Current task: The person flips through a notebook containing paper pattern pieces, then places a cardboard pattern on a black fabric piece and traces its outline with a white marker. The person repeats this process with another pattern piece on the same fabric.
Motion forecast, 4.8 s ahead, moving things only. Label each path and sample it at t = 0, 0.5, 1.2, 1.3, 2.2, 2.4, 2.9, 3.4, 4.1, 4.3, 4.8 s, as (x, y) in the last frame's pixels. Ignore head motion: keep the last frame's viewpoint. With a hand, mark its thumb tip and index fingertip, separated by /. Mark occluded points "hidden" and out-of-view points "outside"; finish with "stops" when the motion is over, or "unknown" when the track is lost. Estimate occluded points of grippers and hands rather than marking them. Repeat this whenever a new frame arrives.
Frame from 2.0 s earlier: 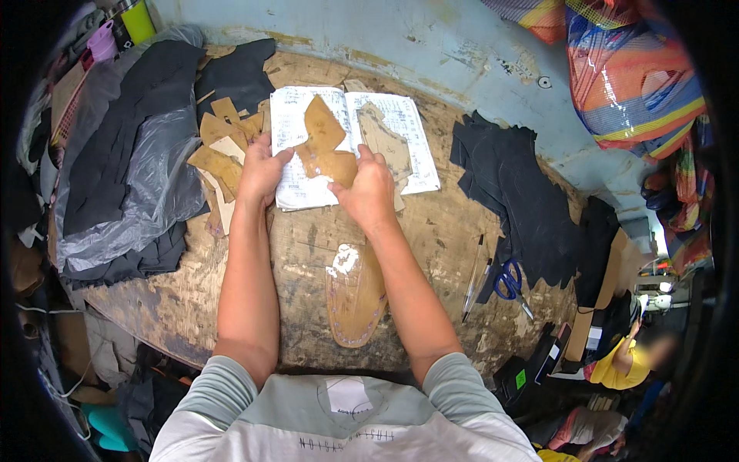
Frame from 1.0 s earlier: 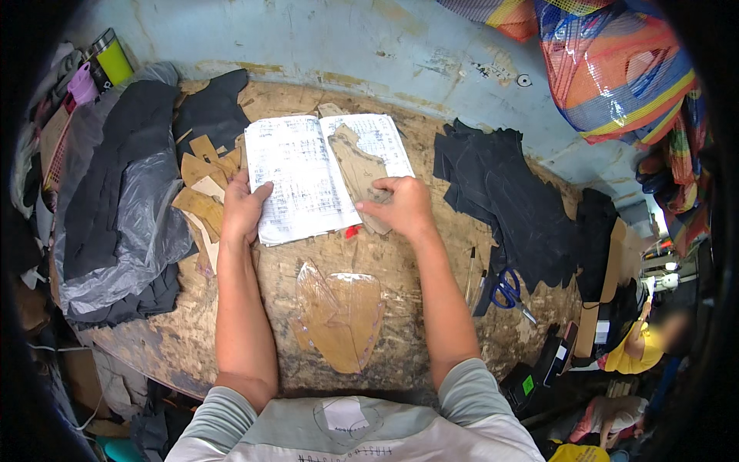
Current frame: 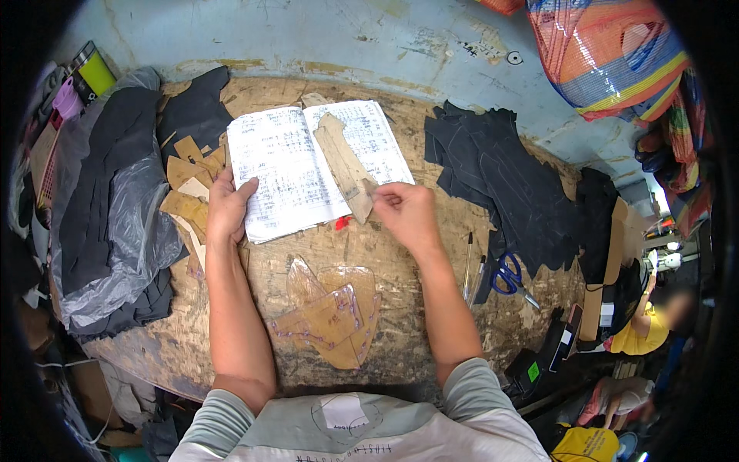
handwritten notebook: (320, 169) (320, 168) (318, 168) (317, 167) (319, 160) (302, 162) (316, 163) stops
narrow beige cardboard pattern: (343, 165) (337, 151) (343, 314) (343, 314) (343, 314) (343, 314) (343, 314) (343, 314) hidden hidden hidden
long curved cardboard pattern: hidden hidden (345, 161) (346, 162) (308, 311) stops
stack of cardboard patterns: hidden hidden hidden hidden hidden hidden hidden (283, 155) (281, 159) (283, 157) (323, 140)
left hand: (256, 178)/(254, 164) (257, 181)/(253, 162) (256, 180)/(253, 160) (256, 180)/(253, 162) (259, 183)/(260, 162) (242, 162)/(263, 170) (257, 171)/(264, 173) (247, 168)/(262, 173) (249, 178)/(258, 171) stops
right hand: (368, 202)/(374, 190) (349, 187)/(355, 178) (360, 195)/(381, 180) (357, 194)/(380, 183) (394, 144)/(389, 155) (351, 156)/(342, 162) (384, 164)/(403, 138) (353, 175)/(363, 155) (311, 183)/(325, 167) (284, 196)/(324, 155) (324, 176)/(328, 160)

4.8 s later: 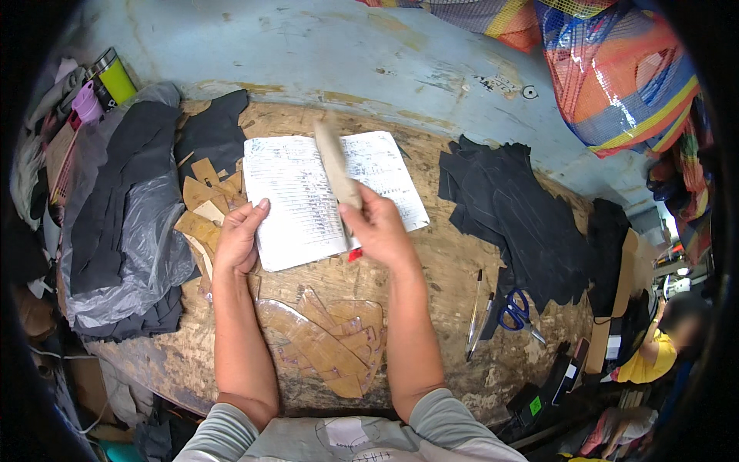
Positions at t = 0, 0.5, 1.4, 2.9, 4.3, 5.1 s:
stack of cardboard patterns: (338, 173) (359, 185) hidden hidden hidden hidden
left hand: (265, 202)/(277, 204) (262, 201)/(275, 202) (280, 205)/(266, 168) (262, 193)/(276, 199) (268, 206)/(276, 203) (265, 201)/(274, 205)
right hand: (338, 210)/(343, 193) (376, 220)/(404, 199) (439, 178)/(405, 185) (315, 226)/(378, 176) (368, 210)/(412, 204) (299, 216)/(329, 175)

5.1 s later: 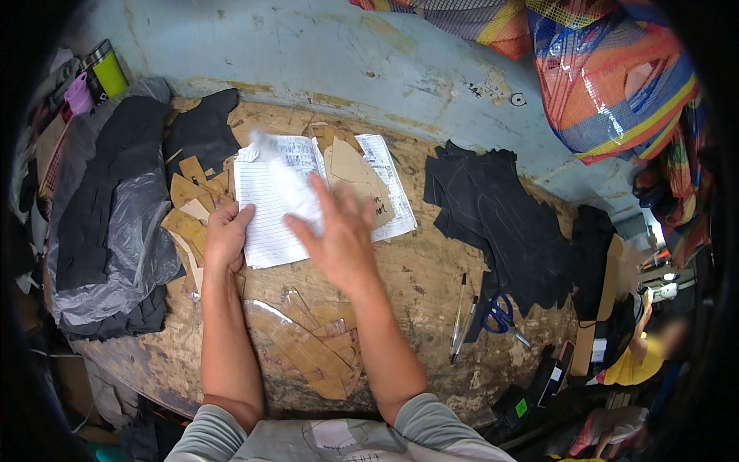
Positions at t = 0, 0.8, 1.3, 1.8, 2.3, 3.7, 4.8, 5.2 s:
wide tongue-shaped cardboard pattern: (359, 185) (347, 184) (288, 211) (288, 211) (288, 211) (288, 211) hidden hidden
flared brown cardboard patterns: (333, 136) (333, 136) (338, 165) (335, 164) (327, 164) (281, 195) hidden hidden
short brown cardboard strip: hidden hidden hidden hidden hidden (338, 177) (340, 186) (356, 182)
left hand: (251, 201)/(260, 205) (256, 215)/(260, 205) (251, 220)/(262, 207) (251, 216)/(263, 207) (260, 215)/(263, 206) (232, 184)/(257, 198) (259, 210)/(261, 208) (253, 205)/(260, 208)
right hand: (285, 216)/(316, 176) (333, 205)/(364, 192) (331, 203)/(367, 194) (334, 195)/(361, 184) (336, 196)/(348, 185) (319, 218)/(326, 202) (348, 199)/(369, 194) (333, 207)/(369, 187)

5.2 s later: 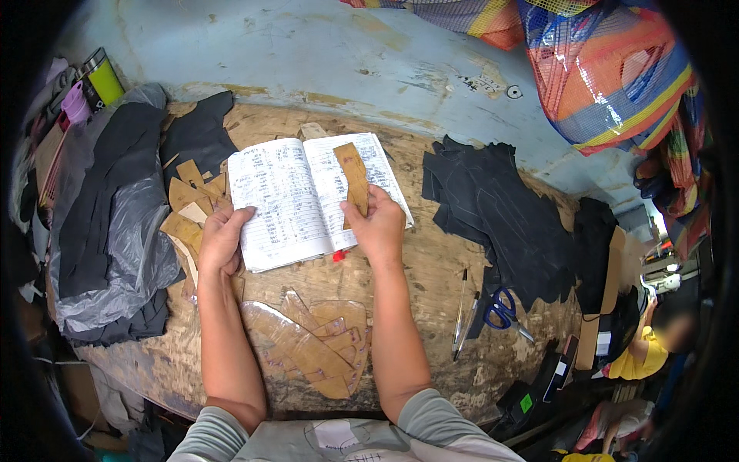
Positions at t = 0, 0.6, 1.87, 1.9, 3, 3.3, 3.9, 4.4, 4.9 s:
curved brown cardboard strip: hidden (299, 192) (325, 181) (323, 181) (294, 173) stops
crescent-shaped cardboard pattern: hidden (292, 202) (292, 202) (292, 202) (306, 183) (324, 182) (322, 183) (314, 180) (314, 180)
left hand: (250, 207)/(258, 209) (255, 209)/(260, 207) (257, 218)/(261, 211) (258, 217)/(261, 210) (263, 207)/(268, 203) (270, 208)/(273, 199) (283, 203)/(283, 192) (281, 200)/(284, 191) (282, 207)/(276, 196)
right hand: (331, 206)/(367, 184) (352, 211)/(393, 156) (344, 209)/(343, 197) (340, 209)/(340, 197) (332, 224)/(329, 202) (353, 213)/(360, 189) (350, 216)/(358, 200) (359, 207)/(371, 189) (211, 283)/(206, 274)

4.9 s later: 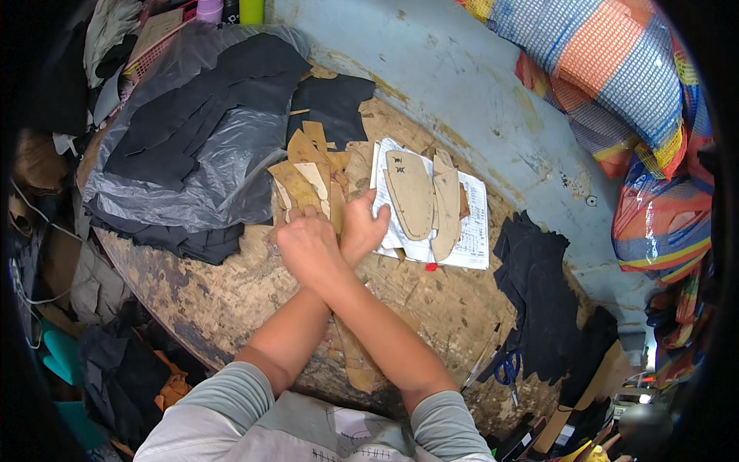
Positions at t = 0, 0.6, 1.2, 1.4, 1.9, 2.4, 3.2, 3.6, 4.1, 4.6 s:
handwritten notebook: (430, 208) (431, 207) (431, 206) (431, 206) (429, 208) (437, 206) (437, 209) (435, 210) (439, 216) (414, 209)
slotted brown cardboard pattern: (298, 191) (299, 195) (295, 213) (300, 209) (329, 251) (393, 333) stops
glossy tan cardboard strip: hidden (294, 184) (294, 184) (294, 184) (294, 184) (294, 184) (296, 187) (349, 154) (398, 159) (490, 219)
left hand: (385, 207)/(382, 194) (380, 206)/(387, 199) (372, 193)/(391, 186) (378, 202)/(390, 191) (378, 206)/(377, 199) (390, 217)/(382, 198) (398, 217)/(380, 198) (393, 211)/(381, 197) (377, 206)/(379, 193) (362, 198)/(366, 189)
right hand: (292, 240)/(291, 230) (362, 193)/(350, 190) (370, 211)/(351, 199) (367, 212)/(349, 200) (407, 236)/(387, 224) (356, 237)/(354, 226) (314, 209)/(331, 194) (368, 180)/(370, 175) (406, 190)/(405, 183) (482, 240)/(485, 234)

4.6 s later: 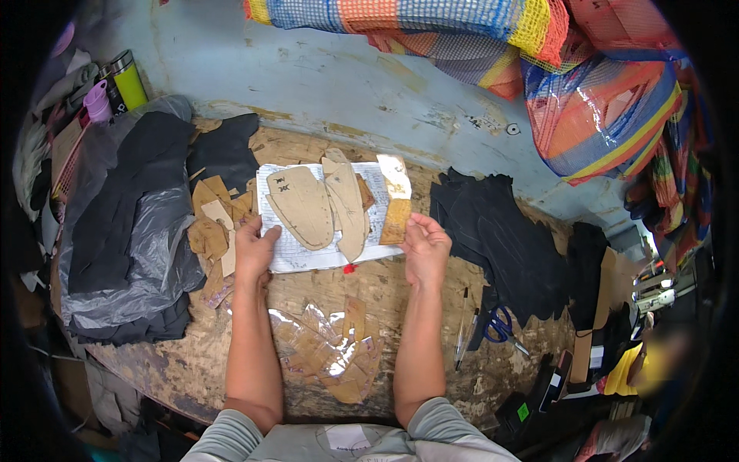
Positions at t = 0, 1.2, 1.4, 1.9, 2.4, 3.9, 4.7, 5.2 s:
handwritten notebook: (333, 216) (337, 212) (334, 214) (331, 214) (335, 207) (346, 206) (345, 203) (342, 209)
glossy tan cardboard strip: (395, 199) (396, 209) (407, 211) (420, 207) (391, 194) (208, 256) hidden hidden
slotted brown cardboard pattern: hidden hidden hidden hidden (203, 210) (203, 210) (229, 232) (319, 182)
left hand: (279, 227)/(281, 218) (285, 213)/(282, 197) (279, 216)/(275, 200) (273, 228)/(261, 191) (294, 222)/(282, 192) (299, 226)/(285, 203) (294, 217)/(279, 200) (293, 231)/(280, 204)
right hand: (407, 218)/(409, 212) (398, 228)/(406, 211) (403, 228)/(407, 217) (405, 228)/(417, 216) (407, 219)/(414, 198) (234, 258)/(233, 252) (294, 231)/(290, 217) (366, 225)/(364, 212)

